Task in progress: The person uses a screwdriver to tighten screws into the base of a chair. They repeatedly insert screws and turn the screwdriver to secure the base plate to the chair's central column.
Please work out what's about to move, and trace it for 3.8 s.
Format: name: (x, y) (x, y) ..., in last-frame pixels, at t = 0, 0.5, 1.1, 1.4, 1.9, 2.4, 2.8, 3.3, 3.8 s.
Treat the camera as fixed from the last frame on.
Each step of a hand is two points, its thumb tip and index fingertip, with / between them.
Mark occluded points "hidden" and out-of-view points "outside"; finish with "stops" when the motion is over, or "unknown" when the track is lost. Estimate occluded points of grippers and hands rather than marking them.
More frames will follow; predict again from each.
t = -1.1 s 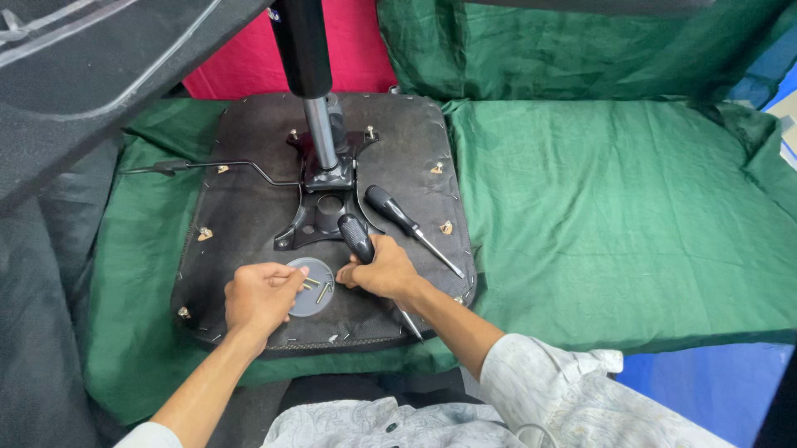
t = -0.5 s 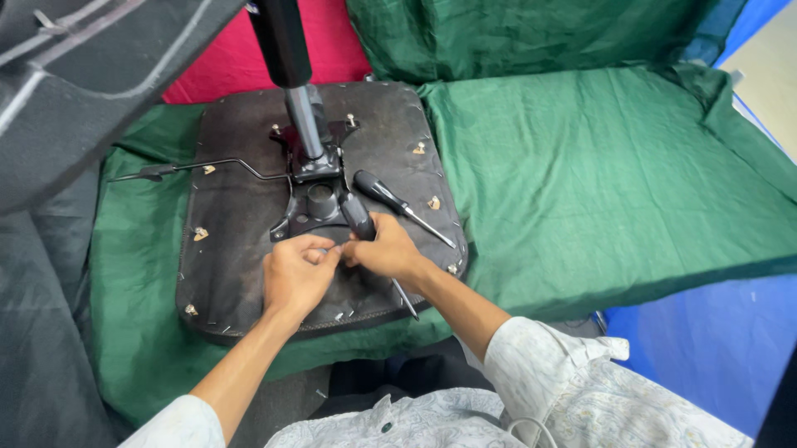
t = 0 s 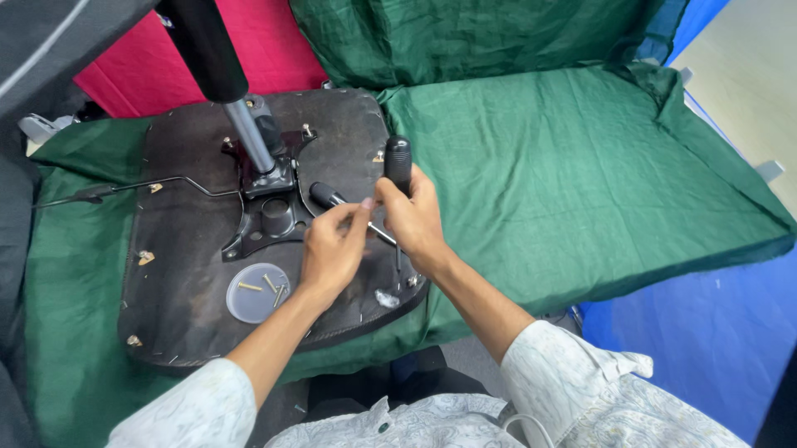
black-handled screwdriver: (398, 199) (411, 151) (406, 154) (403, 156) (399, 153) (424, 156) (412, 158) (413, 165) (396, 173)
small metal screw: (371, 204) (401, 218) (397, 209) (392, 212) hidden hidden hidden hidden hidden
left hand: (368, 206)/(372, 209) (405, 221)/(394, 204) (404, 210)/(399, 206) (401, 215)/(397, 209) (401, 219)/(390, 216) (400, 217)/(396, 211) (402, 216)/(397, 211) (393, 220)/(386, 212) (394, 220)/(392, 217)
right hand: (379, 188)/(381, 188) (398, 161)/(398, 139) (393, 170)/(391, 146) (387, 163)/(390, 147) (388, 165)/(395, 145) (403, 162)/(417, 150) (392, 168)/(406, 148) (398, 174)/(400, 164) (381, 180)/(400, 155)

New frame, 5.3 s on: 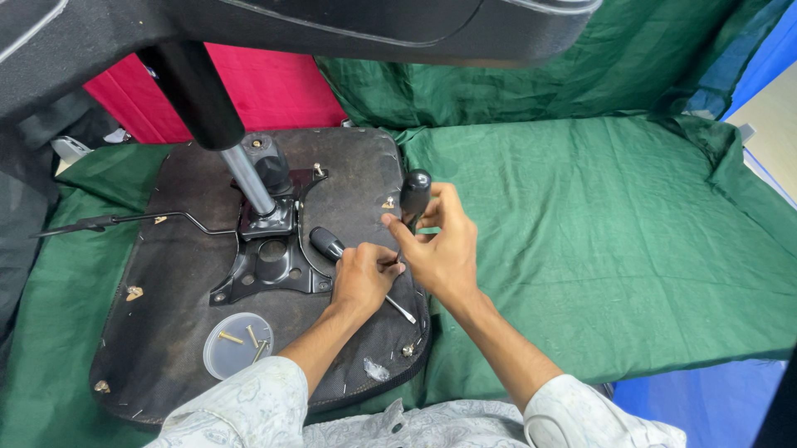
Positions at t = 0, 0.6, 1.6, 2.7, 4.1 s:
black-handled screwdriver: (411, 213) (408, 218) (410, 217) (446, 203) (439, 257)
right hand: (391, 217)/(412, 207) (381, 225)/(398, 217) (382, 224)/(400, 215) (419, 202)/(418, 185) (421, 247)/(412, 245)

